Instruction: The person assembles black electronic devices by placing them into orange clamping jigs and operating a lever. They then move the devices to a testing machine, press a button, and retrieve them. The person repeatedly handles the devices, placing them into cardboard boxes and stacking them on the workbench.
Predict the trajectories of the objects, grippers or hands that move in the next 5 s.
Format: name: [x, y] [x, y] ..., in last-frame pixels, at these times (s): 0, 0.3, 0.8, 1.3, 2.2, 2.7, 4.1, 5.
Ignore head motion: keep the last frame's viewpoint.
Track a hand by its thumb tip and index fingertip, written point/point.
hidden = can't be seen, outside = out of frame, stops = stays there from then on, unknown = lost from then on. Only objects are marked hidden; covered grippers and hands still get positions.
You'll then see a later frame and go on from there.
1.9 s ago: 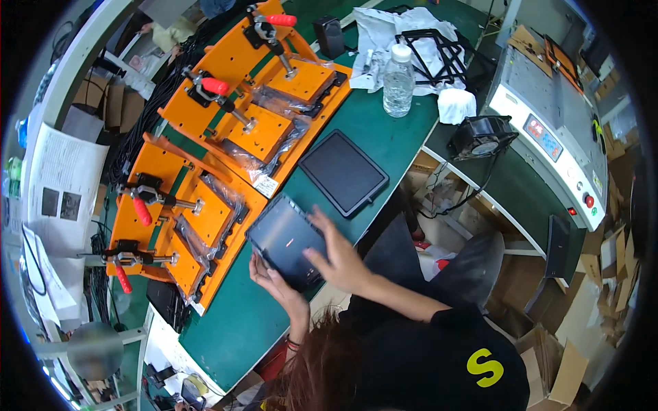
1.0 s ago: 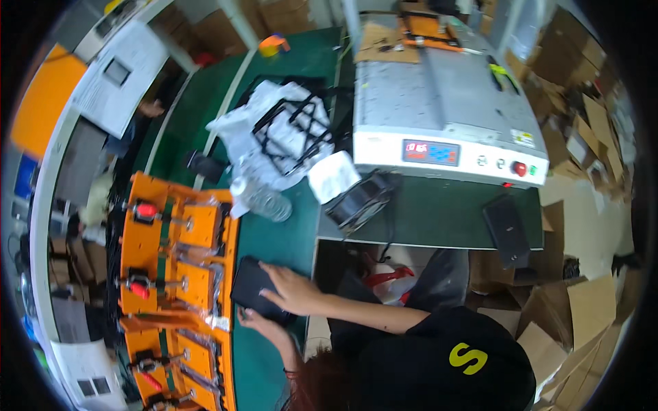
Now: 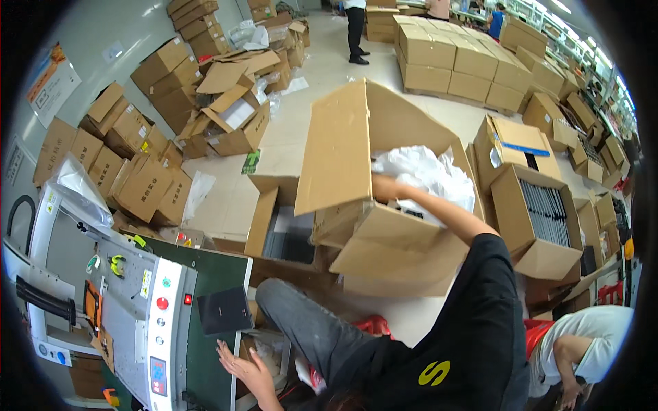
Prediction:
black plastic frame: hidden hidden hidden [417, 132] [217, 385] [239, 396] [295, 360] [295, 361]
left hand: [251, 351]/[224, 343] [252, 352]/[227, 346] [255, 350]/[231, 344] [254, 352]/[227, 346] [200, 403]/[207, 385] [199, 383]/[208, 371] [199, 369]/[204, 367] [187, 369]/[182, 367]
right hand: [382, 180]/[384, 179] [382, 205]/[383, 203] [386, 208]/[382, 206] [433, 97]/[425, 96] [184, 346]/[180, 349] [257, 380]/[248, 377] [314, 337]/[312, 339] [314, 337]/[311, 339]

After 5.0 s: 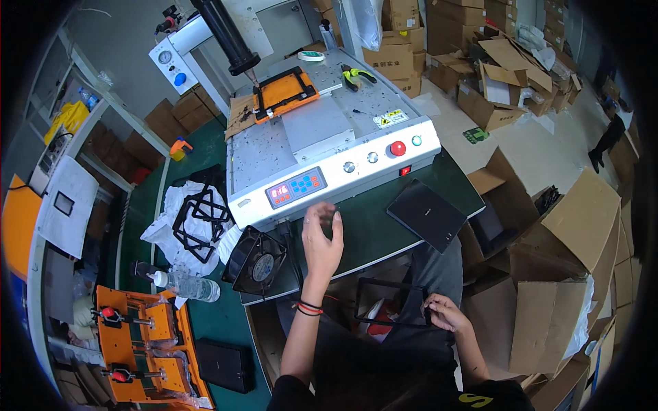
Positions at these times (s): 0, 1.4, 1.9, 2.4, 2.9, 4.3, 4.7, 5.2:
black plastic frame: [393, 303] [392, 307] [456, 305] [276, 104] [268, 117] [285, 113] stops
black plastic frame: [285, 91] [287, 97] [265, 93] [248, 318] [255, 307] [363, 331] [353, 306] [352, 263]
black tablet back panel: [426, 215] [426, 215] [426, 215] [426, 215] [426, 215] [426, 215] [431, 216] [378, 258]
left hand: [334, 214]/[330, 207] [300, 91]/[249, 96] [276, 86]/[246, 102] [249, 367]/[222, 325] [272, 373]/[236, 313] [308, 339]/[404, 311] [301, 317]/[373, 277] [335, 296]/[374, 244]
right hand: [431, 305]/[427, 304] [424, 310]/[418, 309] [477, 316]/[470, 316] [299, 112]/[300, 111] [315, 126]/[321, 112] [421, 253]/[430, 212] [448, 243]/[450, 210] [405, 312]/[402, 261]

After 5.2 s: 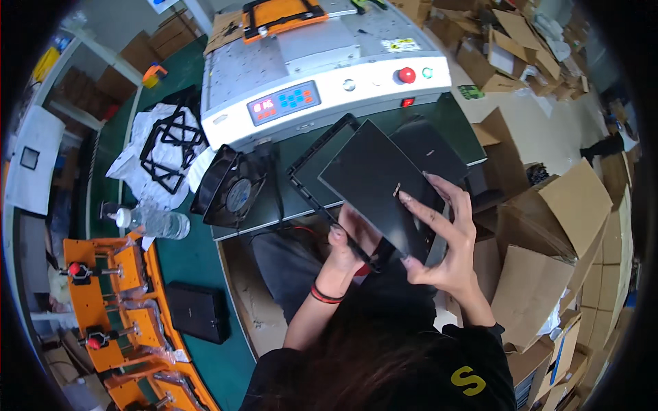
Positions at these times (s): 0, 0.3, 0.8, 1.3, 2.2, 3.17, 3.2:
black plastic frame: [350, 192] [352, 193] [357, 194] [362, 201] [228, 395] outside outside
black tablet back panel: [382, 189] [363, 191] [360, 192] [364, 199] [227, 404] outside outside
left hand: [331, 232]/[372, 175] [327, 245]/[376, 166] [322, 248]/[380, 160] [344, 248]/[390, 170] outside/[192, 371] unknown
right hand: [407, 256]/[410, 197] [384, 262]/[394, 202] [378, 264]/[389, 205] [378, 257]/[375, 210] [253, 345]/[216, 352] [272, 407]/[262, 409] outside

